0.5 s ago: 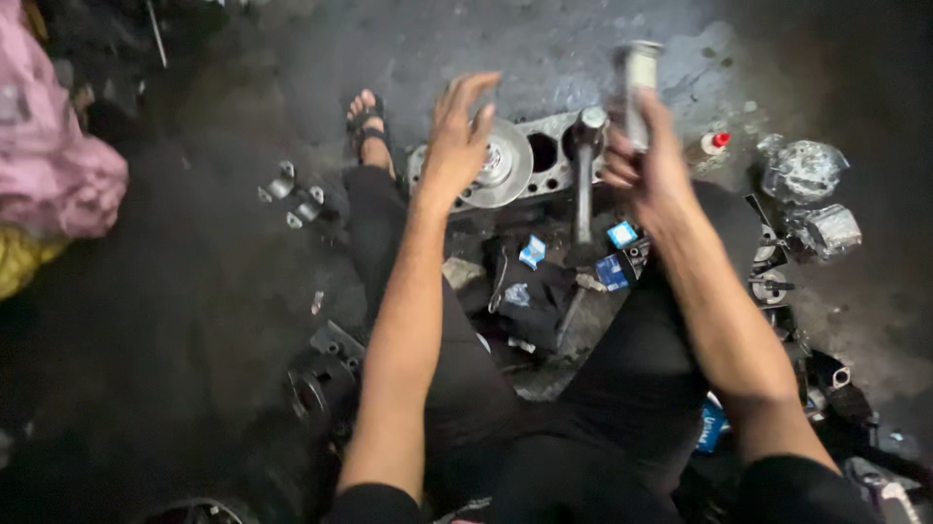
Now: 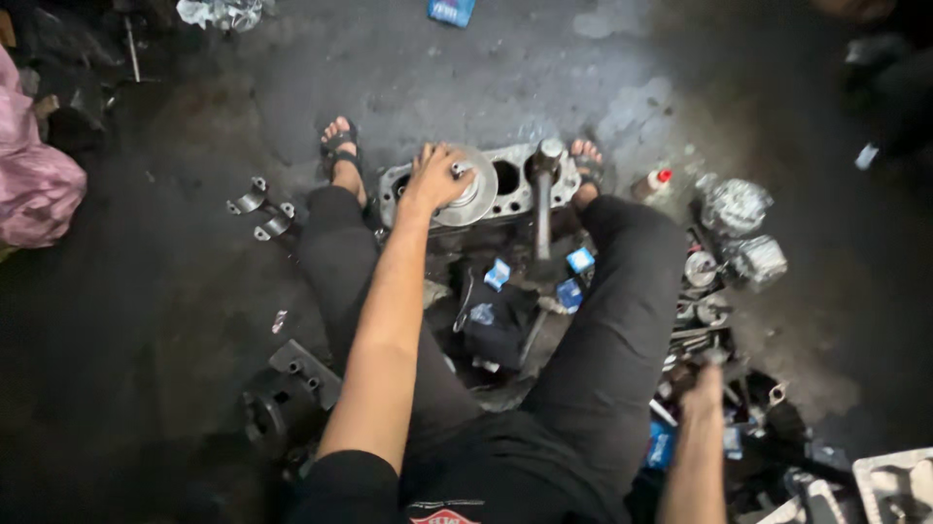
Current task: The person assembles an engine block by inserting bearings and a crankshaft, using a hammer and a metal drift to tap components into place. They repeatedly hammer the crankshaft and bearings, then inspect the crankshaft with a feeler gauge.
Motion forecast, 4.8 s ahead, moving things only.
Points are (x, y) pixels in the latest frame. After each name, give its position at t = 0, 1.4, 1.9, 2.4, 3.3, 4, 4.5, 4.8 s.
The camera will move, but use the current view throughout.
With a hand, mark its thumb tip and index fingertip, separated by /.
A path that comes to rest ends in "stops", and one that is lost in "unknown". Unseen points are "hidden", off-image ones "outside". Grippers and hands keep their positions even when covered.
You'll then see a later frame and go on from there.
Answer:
steel crankshaft with connecting rod: (464, 182) (437, 161) (407, 143) (394, 154) (581, 171) (619, 185) (614, 190) (610, 193)
left hand: (477, 174)/(467, 150) (401, 147)/(405, 137) (345, 135)/(369, 86) (367, 121)/(403, 120) (490, 74)/(553, 51) (545, 111)/(616, 115) (538, 117)/(610, 119) (535, 115)/(611, 121)
right hand: (721, 338)/(696, 344) (556, 281)/(567, 293) (733, 322)/(750, 322) (914, 486)/outside unknown

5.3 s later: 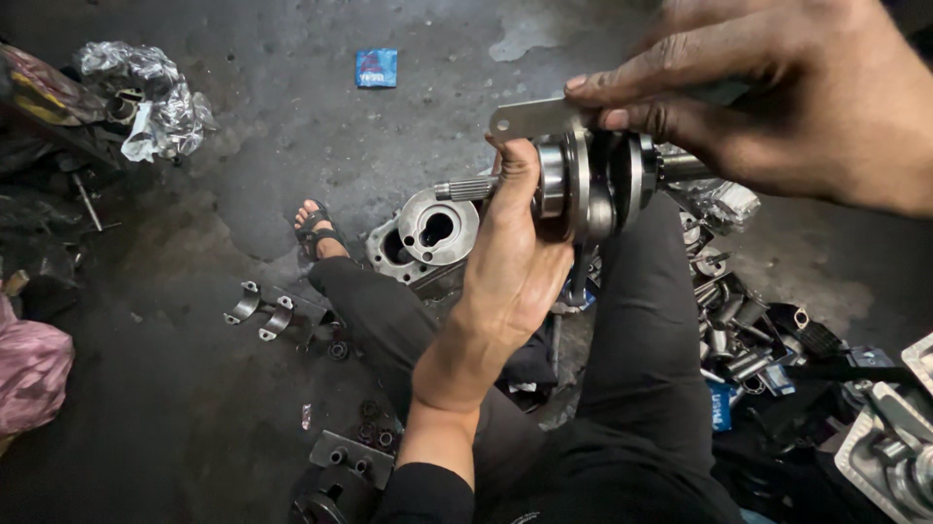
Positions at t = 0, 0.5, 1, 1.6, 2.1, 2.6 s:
steel crankshaft with connecting rod: (602, 179) (585, 180) stops
flat metal feeler gauge: (545, 118) (524, 117) (531, 106) (517, 118) stops
left hand: (507, 142)/(572, 122) (489, 138)/(557, 124) (487, 138)/(551, 110) (491, 145)/(552, 122) stops
right hand: (634, 129)/(593, 99) (608, 120)/(567, 100) (603, 124)/(552, 66) (598, 126)/(559, 95) stops

